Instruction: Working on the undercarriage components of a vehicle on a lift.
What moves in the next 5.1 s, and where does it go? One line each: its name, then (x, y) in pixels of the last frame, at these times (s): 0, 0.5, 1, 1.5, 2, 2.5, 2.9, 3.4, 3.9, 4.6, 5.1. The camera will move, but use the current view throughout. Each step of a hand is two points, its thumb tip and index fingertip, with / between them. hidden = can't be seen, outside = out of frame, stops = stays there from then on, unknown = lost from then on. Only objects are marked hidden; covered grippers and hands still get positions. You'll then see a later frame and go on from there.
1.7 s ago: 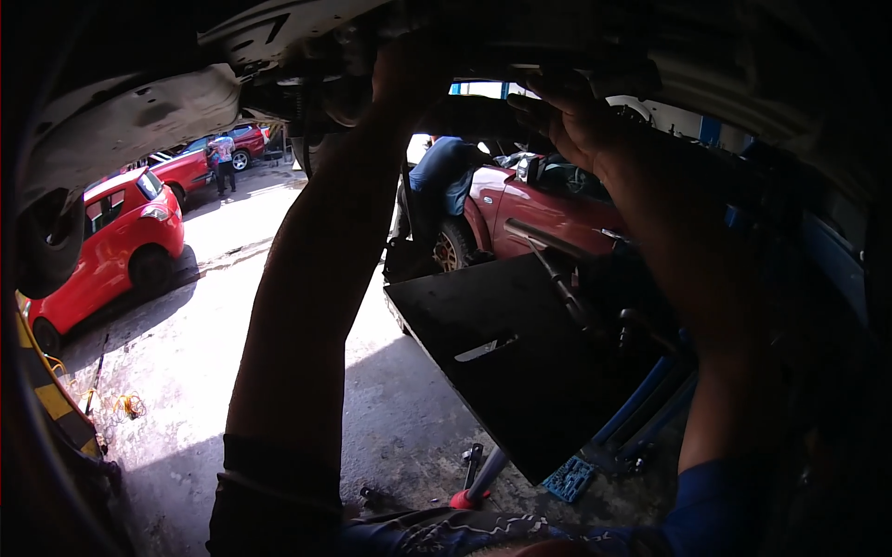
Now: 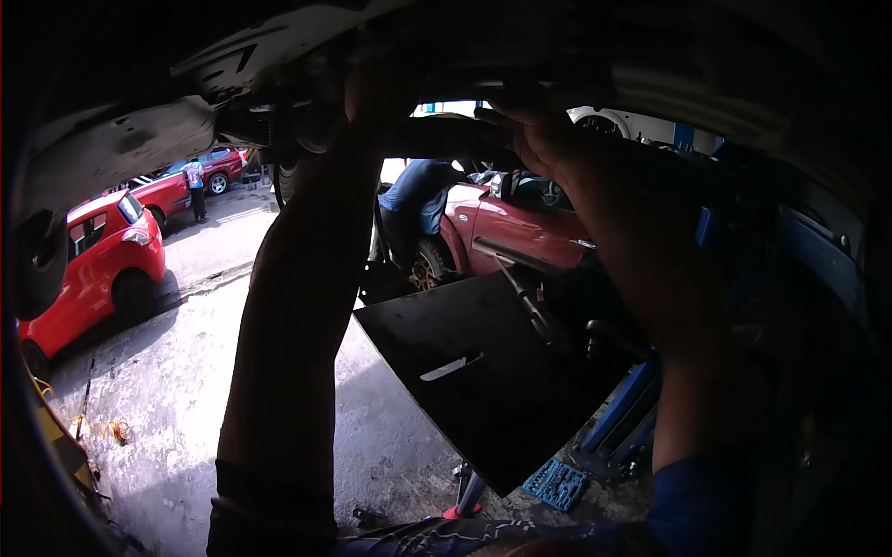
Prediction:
left hand: (410, 68)/(400, 63) (414, 76)/(400, 76) (446, 93)/(414, 35) (474, 94)/(439, 12) (466, 88)/(464, 20) (476, 88)/(467, 26) (474, 90)/(464, 27) (470, 90)/(466, 28) (455, 83)/(457, 20) (458, 85)/(458, 21) (474, 74)/(479, 20)
right hand: (486, 95)/(481, 83) (486, 94)/(482, 84) (475, 102)/(469, 87) (486, 74)/(469, 64) (487, 77)/(474, 73) (588, 41)/(575, 34) (567, 24)/(561, 25) (584, 31)/(572, 32) (621, 139)/(619, 129) (611, 130)/(606, 126) (624, 141)/(622, 129)

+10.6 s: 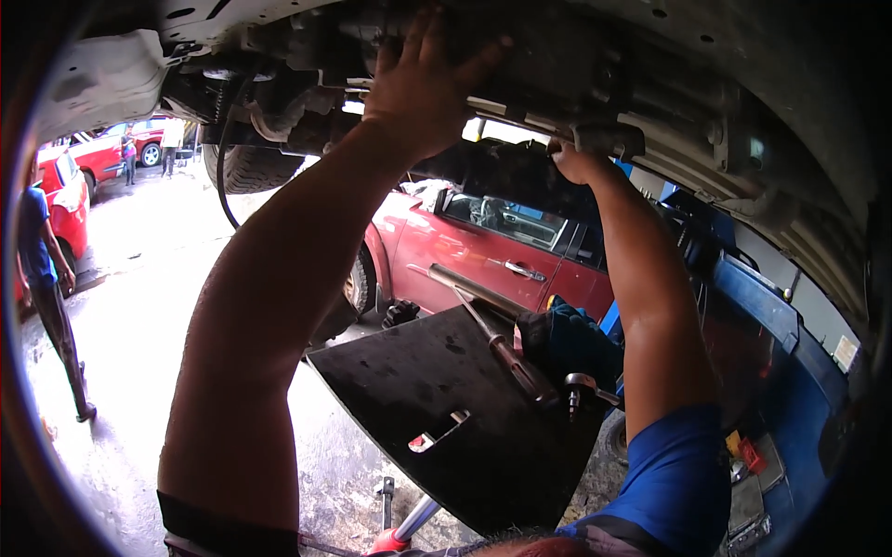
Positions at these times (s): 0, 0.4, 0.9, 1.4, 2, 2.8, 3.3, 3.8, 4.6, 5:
left hand: (474, 94)/(506, 38) (467, 92)/(508, 46) (468, 101)/(457, 43) (456, 81)/(462, 58) (415, 21)/outside (407, 1)/outside (430, 3)/outside (425, 5)/outside (452, 11)/outside (430, 8)/outside
right hand: (555, 155)/(550, 144) (557, 205)/(554, 195) (476, 70)/(476, 52) (487, 79)/(487, 60) (501, 91)/(491, 67) (521, 88)/(510, 54) (529, 83)/(512, 50) (532, 80)/(510, 46) (545, 91)/(524, 58) (534, 84)/(510, 49)

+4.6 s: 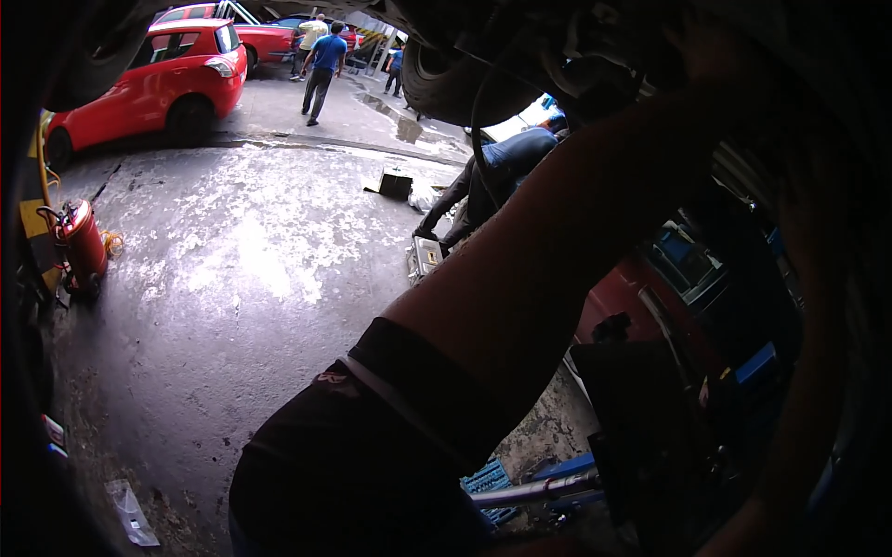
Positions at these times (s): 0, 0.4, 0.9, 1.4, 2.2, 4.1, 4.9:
left hand: (760, 59)/(739, 19) (751, 49)/(729, 11) (741, 26)/outside (746, 35)/(718, 1) (716, 27)/outside (441, 177)/(455, 159) outside/(341, 538)
right hand: (803, 182)/(800, 142) (799, 170)/(795, 128) (802, 167)/(796, 120) (799, 172)/(795, 133) (798, 175)/(802, 148) unknown

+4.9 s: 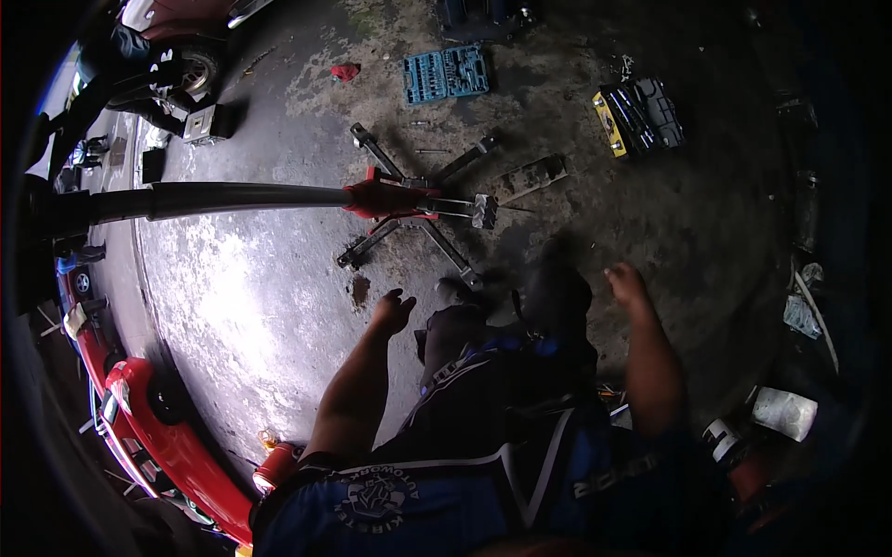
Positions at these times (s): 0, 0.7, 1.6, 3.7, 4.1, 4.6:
left hand: (415, 300)/(399, 291) (562, 229)/(545, 203) (560, 204)/(550, 210) (486, 194)/(478, 201) (498, 161)/(488, 172) (442, 124)/(435, 133)
right hand: (605, 272)/(612, 267) (551, 174)/(530, 199) (641, 166)/(644, 168) (643, 162)/(646, 156) (643, 149)/(643, 150) (522, 69)/(524, 70)

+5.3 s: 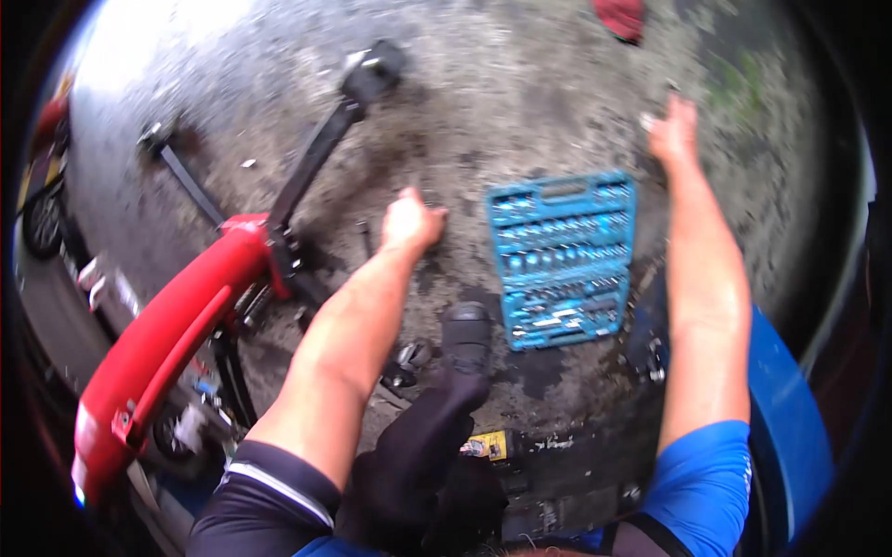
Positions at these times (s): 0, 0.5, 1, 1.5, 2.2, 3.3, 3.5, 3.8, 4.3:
long steel socket extension bar: (367, 240) (367, 240) (367, 239) (522, 308) hidden outside outside outside outside
small chrome socket: (649, 123) (608, 217) (549, 320) (542, 403) (494, 499) outside outside outside outside
left hand: (441, 210)/(410, 200) (444, 210)/(416, 203) (379, 253)/(360, 253) (507, 324)/(500, 312) (470, 480)/(464, 471) outside outside outside outside
right hand: (658, 120)/(670, 92) (654, 101)/(659, 93) (547, 318)/(543, 309) (542, 403)/(542, 392) (496, 499)/(497, 494) outside outside outside outside

